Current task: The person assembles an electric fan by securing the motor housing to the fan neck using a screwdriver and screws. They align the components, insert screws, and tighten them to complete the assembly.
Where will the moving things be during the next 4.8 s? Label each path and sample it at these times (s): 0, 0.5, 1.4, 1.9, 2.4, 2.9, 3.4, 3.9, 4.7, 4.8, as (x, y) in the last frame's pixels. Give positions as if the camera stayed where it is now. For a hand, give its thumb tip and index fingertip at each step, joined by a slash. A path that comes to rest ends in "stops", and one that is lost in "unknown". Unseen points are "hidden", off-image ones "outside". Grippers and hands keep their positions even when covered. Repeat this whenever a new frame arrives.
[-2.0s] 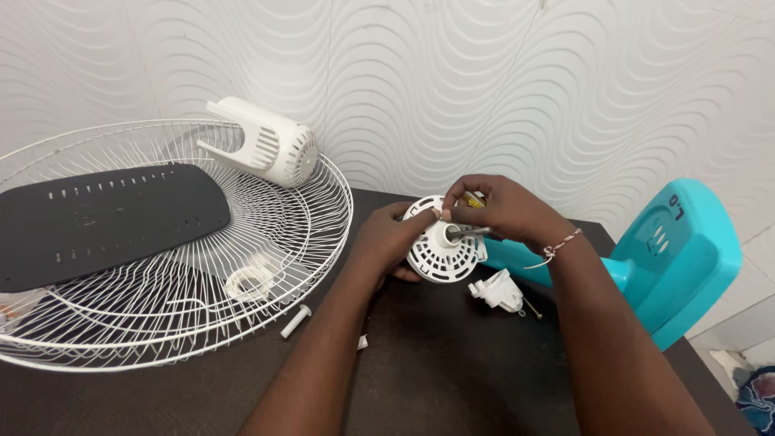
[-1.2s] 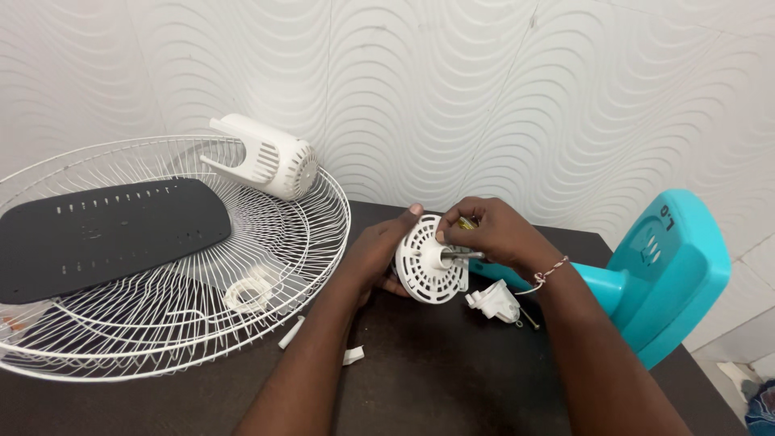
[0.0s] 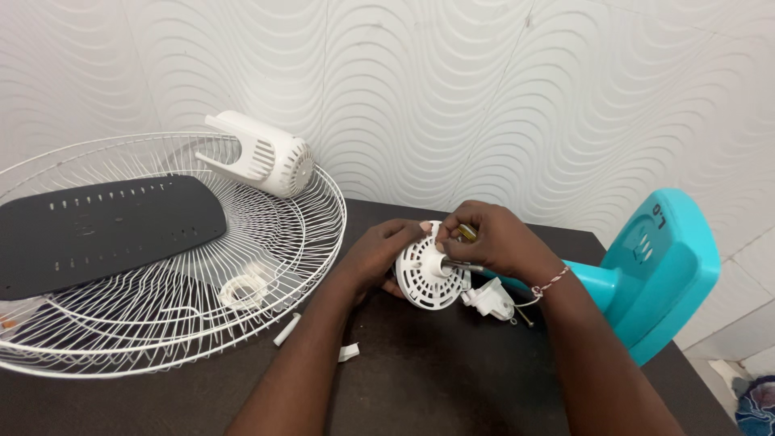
white round fan motor housing with metal shaft: (431, 266) (430, 264) (432, 261) (427, 259) (425, 253) (425, 252) stops
yellow-handled screwdriver: (466, 234) (472, 232) (482, 230) (482, 230) (485, 212) (470, 210) (451, 209) (438, 201) (446, 203) (446, 203)
left hand: (426, 226)/(427, 234) (432, 234)/(422, 231) (425, 240)/(420, 229) (422, 244)/(417, 230) (420, 235)/(417, 233) (418, 232)/(420, 234) stops
right hand: (440, 249)/(448, 243) (438, 244)/(448, 243) (446, 238)/(447, 228) (447, 237)/(462, 208) (487, 206)/(508, 183) (469, 207)/(486, 185) (455, 202)/(459, 163) (439, 194)/(433, 154) (429, 196)/(438, 166) (432, 195)/(440, 160)

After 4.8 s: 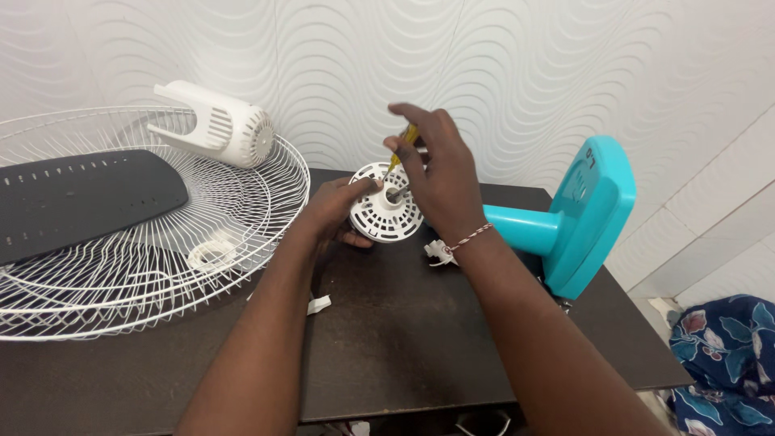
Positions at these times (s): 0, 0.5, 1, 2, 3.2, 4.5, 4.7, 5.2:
left hand: (377, 183)/(380, 190) (378, 182)/(378, 192) (376, 180)/(380, 192) (376, 173)/(377, 188) (360, 158)/(375, 194) (352, 150)/(375, 191) (351, 150)/(375, 194) (358, 155)/(375, 193)
right hand: (388, 140)/(392, 107) (381, 132)/(385, 95) (390, 140)/(392, 96) (396, 152)/(399, 119) (377, 141)/(399, 122) (402, 155)/(400, 122) (401, 154)/(396, 124) (389, 142)/(403, 122)

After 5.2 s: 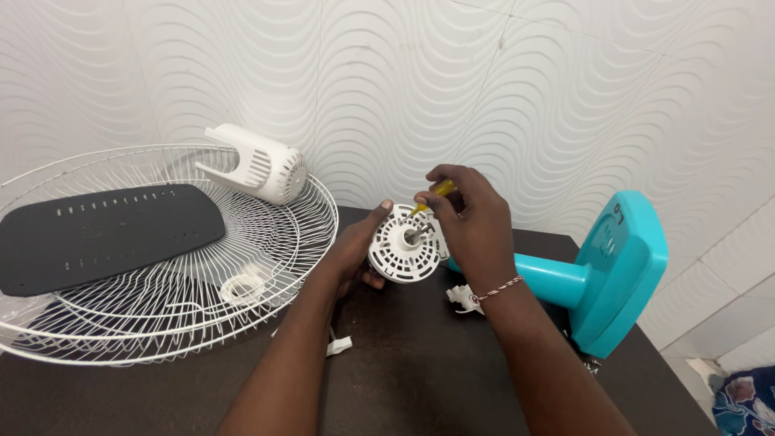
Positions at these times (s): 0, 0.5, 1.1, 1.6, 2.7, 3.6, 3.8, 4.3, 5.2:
yellow-handled screwdriver: (429, 200) (448, 204) (450, 320) (434, 324) stops
small silver screw: hidden hidden hidden hidden hidden hidden (592, 355) (612, 371) hidden
right hand: (419, 196)/(433, 177) (447, 194)/(460, 187) (454, 335)/(457, 324) (452, 345)/(453, 332) (623, 358)/(620, 351) (605, 354)/(610, 353) (595, 353)/(611, 356) (621, 356)/(631, 360) (426, 263)/(428, 286)

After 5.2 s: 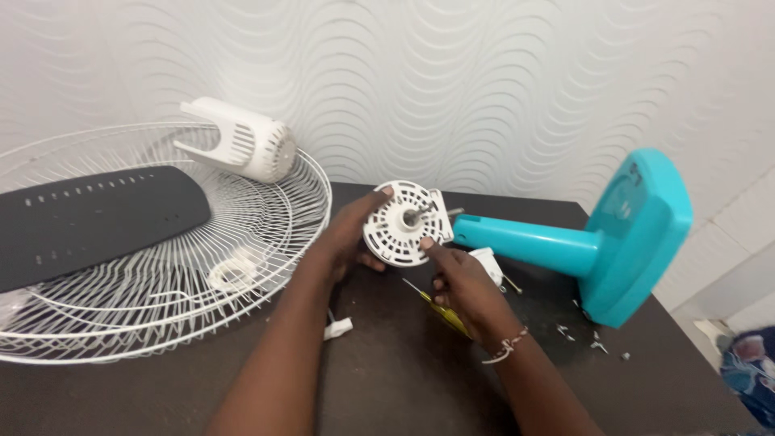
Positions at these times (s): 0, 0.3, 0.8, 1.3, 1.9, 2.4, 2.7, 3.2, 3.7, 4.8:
small silver screw: hidden hidden hidden hidden (443, 245) (458, 231) (428, 234) (407, 232) (406, 232) (403, 240)
left hand: (388, 189)/(401, 213) (380, 181)/(396, 219) (375, 188)/(389, 213) (395, 228)/(387, 198) (394, 229)/(388, 199) (396, 223)/(394, 199) (396, 223)/(390, 195) (399, 225)/(394, 194) stops
right hand: (424, 243)/(428, 265) (418, 239)/(418, 257) (423, 232)/(418, 244) (418, 235)/(416, 239) (448, 243)/(438, 248) (471, 237)/(470, 225) (430, 240)/(435, 229) (413, 234)/(417, 220) (411, 234)/(413, 221) (423, 252)/(405, 234)

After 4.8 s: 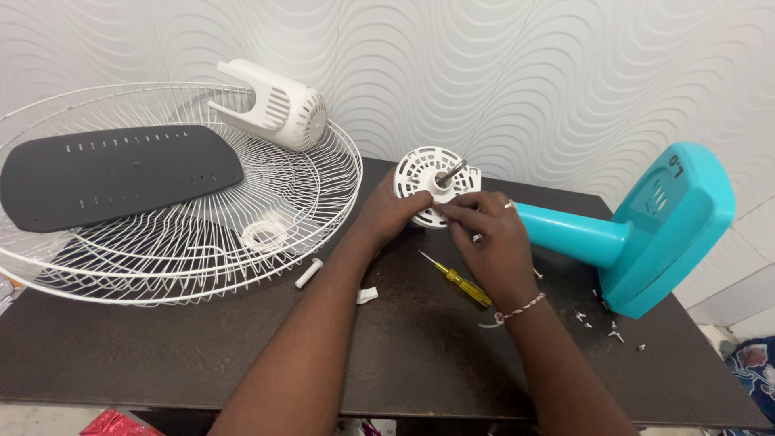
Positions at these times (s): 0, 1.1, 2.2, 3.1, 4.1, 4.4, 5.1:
yellow-handled screwdriver: (459, 281) (459, 281) (493, 183) (478, 173) (461, 172) (459, 178) (462, 172)
right hand: (452, 222)/(437, 202) (467, 243)/(472, 241) (499, 181)/(515, 150) (474, 177)/(498, 136) (449, 171)/(462, 131) (450, 167)/(461, 128) (452, 160)/(459, 131)

